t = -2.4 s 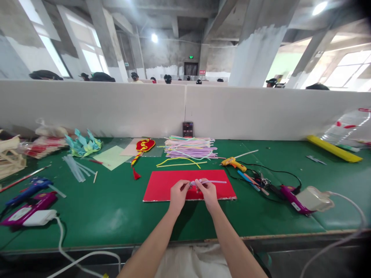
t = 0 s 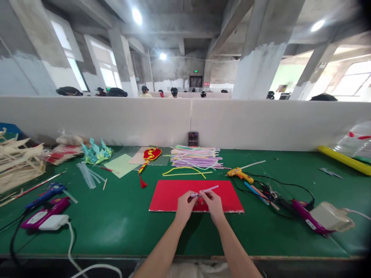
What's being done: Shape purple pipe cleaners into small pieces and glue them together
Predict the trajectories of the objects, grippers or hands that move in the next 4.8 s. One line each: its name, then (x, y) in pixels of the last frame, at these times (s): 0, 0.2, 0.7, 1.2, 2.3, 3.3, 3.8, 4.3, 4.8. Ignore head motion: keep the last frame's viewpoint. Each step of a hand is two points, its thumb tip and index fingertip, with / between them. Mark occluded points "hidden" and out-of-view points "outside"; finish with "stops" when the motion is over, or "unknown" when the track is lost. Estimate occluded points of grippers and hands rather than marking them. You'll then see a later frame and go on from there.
purple pipe cleaner: (199, 194) (199, 193) (198, 194) (199, 195) (200, 195) (187, 191) (188, 192) (188, 192) (191, 194)
left hand: (197, 196)/(198, 198) (197, 196)/(200, 196) (197, 196)/(199, 197) (197, 198)/(199, 198) (197, 198)/(200, 198) (190, 190)/(192, 191) (190, 192)/(192, 191) (191, 192)/(191, 194) (196, 194)/(195, 197)
right hand: (201, 192)/(201, 194) (201, 192)/(201, 194) (200, 193)/(200, 192) (204, 191)/(202, 192) (204, 192)/(202, 193) (196, 196)/(195, 197) (193, 200)/(192, 201) stops

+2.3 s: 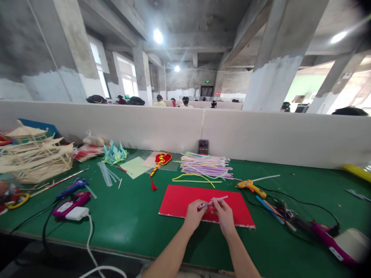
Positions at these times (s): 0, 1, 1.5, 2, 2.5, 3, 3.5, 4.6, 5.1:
purple pipe cleaner: (209, 203) (197, 197) (198, 199) (198, 199) (200, 201) (197, 198) (204, 205) (204, 200) (206, 200)
left hand: (207, 206)/(210, 207) (200, 197)/(201, 198) (200, 199)/(201, 198) (201, 198)/(200, 201) (206, 202)/(205, 204) (201, 198)/(202, 197) (207, 205)/(208, 202) (204, 201)/(206, 200) (202, 199)/(203, 199)
right hand: (214, 201)/(212, 201) (206, 204)/(205, 204) (202, 207)/(202, 209) (204, 205)/(202, 207) (203, 207)/(201, 209) (205, 205)/(203, 206) (209, 202)/(207, 203) stops

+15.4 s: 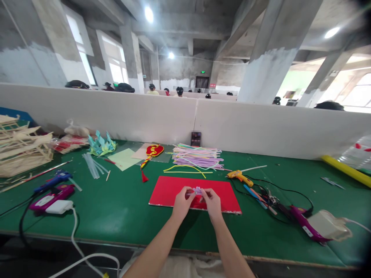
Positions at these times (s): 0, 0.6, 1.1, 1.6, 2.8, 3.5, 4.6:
left hand: (194, 193)/(194, 191) (194, 192)/(194, 194) (193, 192)/(195, 193) (194, 193)/(195, 193) (190, 190)/(188, 179) (191, 192)/(191, 192) (189, 194)/(191, 194)
right hand: (203, 190)/(201, 192) (201, 190)/(200, 194) (200, 192)/(199, 195) (200, 191)/(200, 196) (202, 191)/(201, 193) (199, 192)/(198, 191) (195, 196)/(196, 199)

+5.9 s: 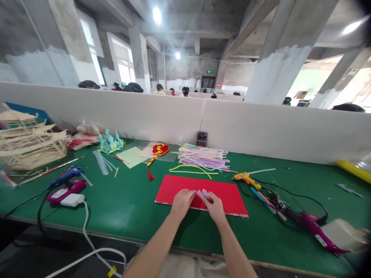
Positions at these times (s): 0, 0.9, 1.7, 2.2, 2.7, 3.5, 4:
right hand: (201, 195)/(204, 201) (200, 195)/(201, 199) (202, 197)/(202, 199) (201, 198)/(200, 201) (200, 199)/(198, 198) (200, 200)/(197, 198) (199, 199)/(199, 202)

